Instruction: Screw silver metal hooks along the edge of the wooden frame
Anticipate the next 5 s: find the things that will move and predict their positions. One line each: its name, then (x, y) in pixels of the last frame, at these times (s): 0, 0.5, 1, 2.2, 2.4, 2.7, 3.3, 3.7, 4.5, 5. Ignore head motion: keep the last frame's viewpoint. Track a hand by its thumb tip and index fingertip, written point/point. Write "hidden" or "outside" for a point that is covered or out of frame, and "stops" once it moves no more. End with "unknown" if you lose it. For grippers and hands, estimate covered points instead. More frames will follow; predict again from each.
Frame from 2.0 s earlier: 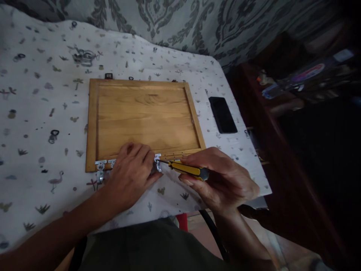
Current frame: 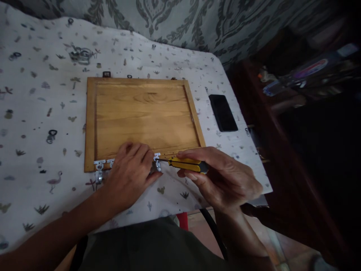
yellow and black screwdriver: (183, 163) (199, 157) (187, 158) (182, 161) (202, 159) (193, 160) (185, 160) (184, 163) (185, 166) (186, 165)
right hand: (180, 172)/(181, 153) (202, 162)/(209, 143) (186, 163)/(190, 146) (176, 164)/(179, 156) (200, 162)/(201, 148) (193, 162)/(198, 151) (184, 162)/(188, 153) (177, 167)/(188, 162) (176, 173)/(181, 155) (178, 172)/(182, 160)

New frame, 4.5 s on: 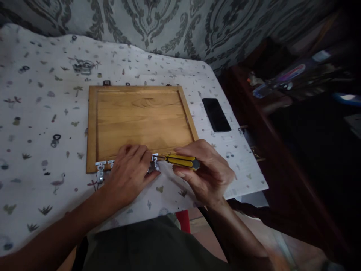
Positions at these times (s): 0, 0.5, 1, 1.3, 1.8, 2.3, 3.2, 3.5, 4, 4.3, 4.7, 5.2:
yellow and black screwdriver: (178, 160) (179, 160) (215, 153) (191, 154) (183, 154) (179, 156) (167, 158) (164, 157) (160, 158) (162, 157) (178, 161) (176, 159)
left hand: (158, 166)/(151, 161) (157, 167)/(151, 161) (157, 168)/(150, 161) (156, 168)/(150, 159) (157, 168)/(150, 160) (146, 177)/(138, 159) (147, 170)/(142, 158) (148, 170)/(143, 159) (147, 169)/(143, 162) (148, 170)/(141, 162) (149, 169)/(143, 160) (150, 174)/(141, 159)
right hand: (171, 168)/(174, 151) (173, 167)/(175, 155) (221, 153)/(217, 145) (189, 155)/(191, 148) (177, 156)/(180, 149) (177, 156)/(179, 151) (164, 158)/(165, 153) (162, 158)/(162, 152) (154, 158)/(161, 157) (155, 156)/(168, 165) (175, 158)/(182, 160) (175, 155)/(180, 158)

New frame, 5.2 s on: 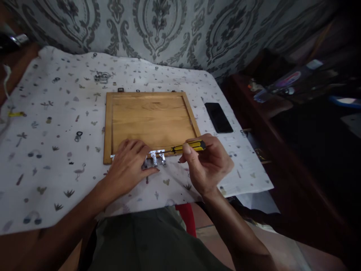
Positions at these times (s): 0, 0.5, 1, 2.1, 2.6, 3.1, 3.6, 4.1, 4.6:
yellow and black screwdriver: (183, 148) (175, 147) (170, 143) (184, 147) (169, 149) (174, 147) (208, 148) (227, 140) (204, 125)
left hand: (159, 167)/(150, 154) (156, 165)/(151, 155) (156, 165)/(152, 154) (154, 164)/(147, 155) (146, 168)/(140, 154) (138, 155)/(133, 147) (115, 149)/(117, 149) (106, 147)/(106, 146) (101, 141)/(101, 140)
right hand: (182, 145)/(186, 148) (174, 145)/(177, 149) (166, 143)/(169, 144) (186, 145)/(186, 143) (167, 149)/(167, 146) (174, 146)/(175, 142) (214, 145)/(214, 142) (248, 135)/(238, 137) (217, 126)/(212, 126)

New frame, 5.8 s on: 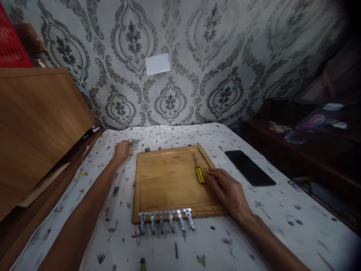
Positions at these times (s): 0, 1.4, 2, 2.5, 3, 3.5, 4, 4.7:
left hand: (133, 148)/(130, 143) (203, 210)/(196, 214) (191, 211)/(188, 211) (194, 229)/(189, 215) (196, 230)/(192, 213) (194, 228)/(192, 214) (196, 236)/(189, 213) (197, 229)/(191, 212)
right hand: (208, 176)/(205, 176) (208, 241)/(209, 246) (200, 229)/(200, 233) (200, 228)/(200, 234) (201, 228)/(201, 236) stops

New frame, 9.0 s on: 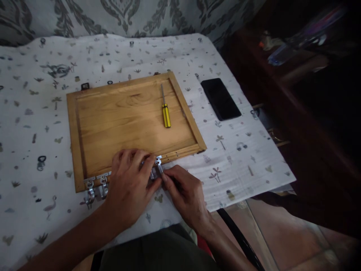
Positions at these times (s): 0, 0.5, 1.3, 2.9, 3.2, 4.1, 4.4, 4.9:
right hand: (164, 174)/(161, 183) (165, 175)/(161, 183) (163, 175)/(160, 181) (50, 85)/(54, 77) (72, 103)/(79, 103) (105, 116)/(105, 123) (117, 121)/(112, 123) (160, 157)/(164, 154)

